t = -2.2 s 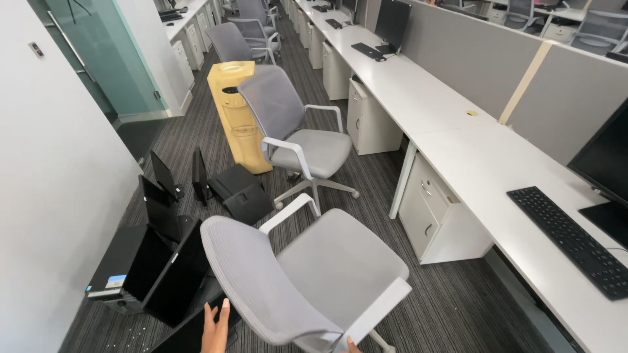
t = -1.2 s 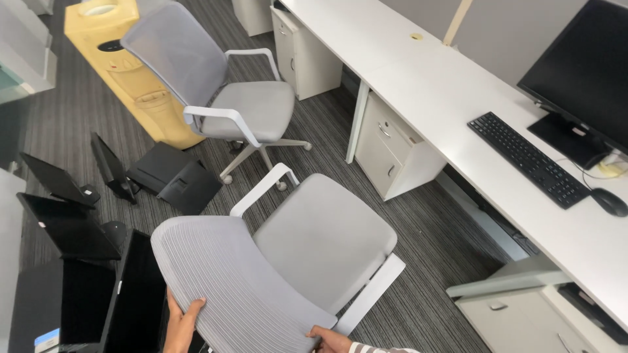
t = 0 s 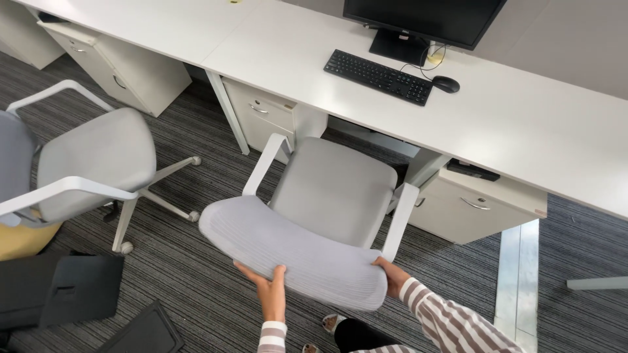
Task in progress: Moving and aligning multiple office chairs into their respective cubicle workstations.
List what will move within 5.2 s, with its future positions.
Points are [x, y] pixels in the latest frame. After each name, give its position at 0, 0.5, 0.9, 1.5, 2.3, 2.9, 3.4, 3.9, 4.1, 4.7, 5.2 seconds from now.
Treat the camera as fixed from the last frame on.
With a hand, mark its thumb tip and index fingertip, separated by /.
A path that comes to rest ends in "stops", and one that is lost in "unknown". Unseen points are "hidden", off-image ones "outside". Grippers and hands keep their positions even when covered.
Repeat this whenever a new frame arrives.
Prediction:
grey mesh office chair: [314, 221] [314, 207] [324, 210] [340, 206] [323, 190] [346, 201] [472, 161] stops
grey mesh office chair: [74, 172] [74, 172] [74, 172] [74, 172] [74, 172] [74, 172] [74, 172] [74, 172] [74, 172] [175, 194] [189, 195]
left hand: [283, 267]/[235, 265] [291, 249]/[244, 251] [302, 235]/[258, 235] [327, 228]/[278, 236] [253, 181]/[227, 180] [254, 190]/[236, 187] [203, 223]/[193, 221] [157, 247]/[143, 252] [135, 258]/[117, 266] [84, 241]/[49, 256] [119, 256]/[87, 246]
right hand: [373, 261]/[371, 265] [376, 239]/[377, 249] [386, 241]/[382, 251] [405, 231]/[397, 244] [383, 210]/[379, 218] [400, 227]/[395, 235] unknown

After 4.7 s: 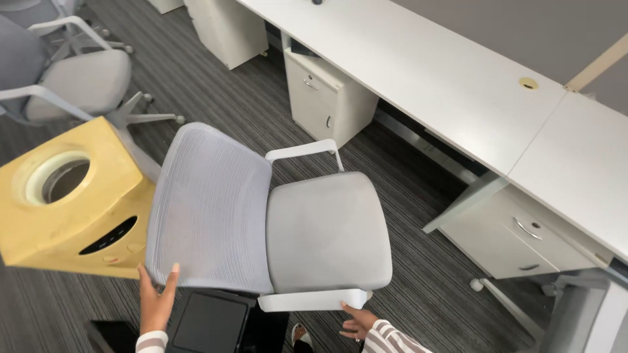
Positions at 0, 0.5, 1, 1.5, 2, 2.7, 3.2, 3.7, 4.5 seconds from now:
grey mesh office chair: [270, 226] [277, 222] [339, 208] [415, 210] [404, 198] [387, 148] [396, 134] [399, 132] [404, 138]
left hand: [177, 269]/[137, 267] [196, 277]/[170, 255] [319, 283]/[277, 266] [422, 290]/[376, 278] [345, 200]/[318, 192] [331, 136]/[311, 128] [343, 126]/[319, 118] [347, 121]/[323, 115] [350, 114]/[338, 115]
right hand: [342, 303]/[353, 313] [365, 294]/[363, 302] [414, 266]/[411, 266] [449, 271]/[432, 278] [445, 263]/[432, 274] [430, 201]/[425, 213] [438, 190]/[437, 195] [440, 185]/[440, 188] [445, 191]/[444, 194]

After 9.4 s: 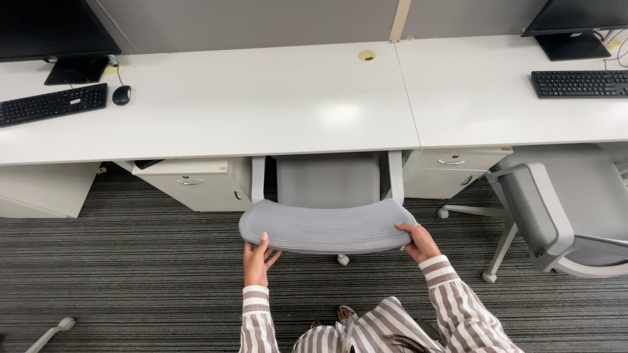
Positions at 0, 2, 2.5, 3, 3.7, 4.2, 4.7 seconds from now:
grey mesh office chair: [328, 206] [365, 144] stops
left hand: [266, 235]/[257, 230] outside outside outside outside outside outside

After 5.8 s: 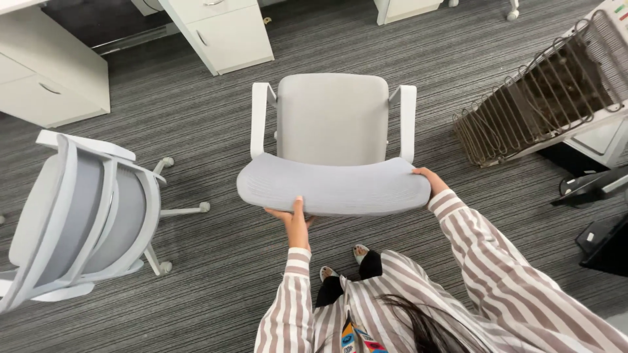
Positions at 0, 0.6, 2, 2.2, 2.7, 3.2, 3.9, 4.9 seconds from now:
grey mesh office chair: [334, 152] [327, 109] outside outside outside outside outside outside
left hand: [298, 200]/[264, 209] [268, 131]/[236, 138] outside outside outside outside outside [256, 143]/[251, 142]
right hand: [414, 171]/[409, 177] [404, 151]/[411, 153] outside outside outside outside outside [312, 65]/[308, 70]

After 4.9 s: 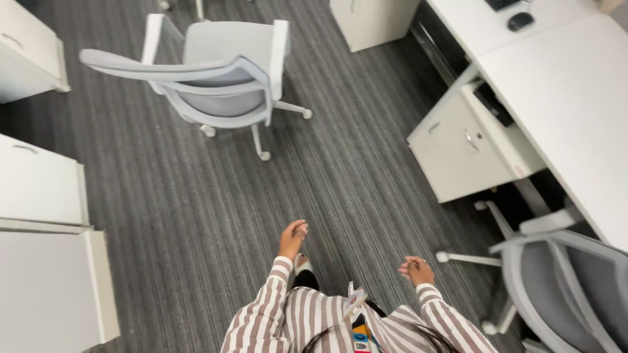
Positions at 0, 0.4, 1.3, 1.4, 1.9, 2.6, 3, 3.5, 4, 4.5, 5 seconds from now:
grey mesh office chair: [216, 78] [216, 78] [224, 71] [232, 66] [277, 65] [359, 94] [421, 97] [497, 66] [552, 30] [587, 17] [601, 17]
left hand: [305, 227]/[306, 220] [253, 247]/[250, 237] [199, 139]/[186, 138] [206, 138]/[196, 135] [233, 136]/[228, 128] [290, 130]/[287, 118] [345, 119]/[340, 107] [406, 92]/[401, 84] [447, 63]/[444, 58] [483, 49]/[478, 45] [505, 41]/[496, 39]
right hand: [412, 260]/[406, 256] [360, 248]/[355, 245] [340, 148]/[347, 151] [349, 151]/[357, 151] [369, 172]/[380, 172] [404, 210]/[415, 211] [437, 229]/[447, 233] [483, 208]/[491, 216] [511, 183]/[519, 195] [544, 168]/[552, 180] [568, 161]/[572, 172]

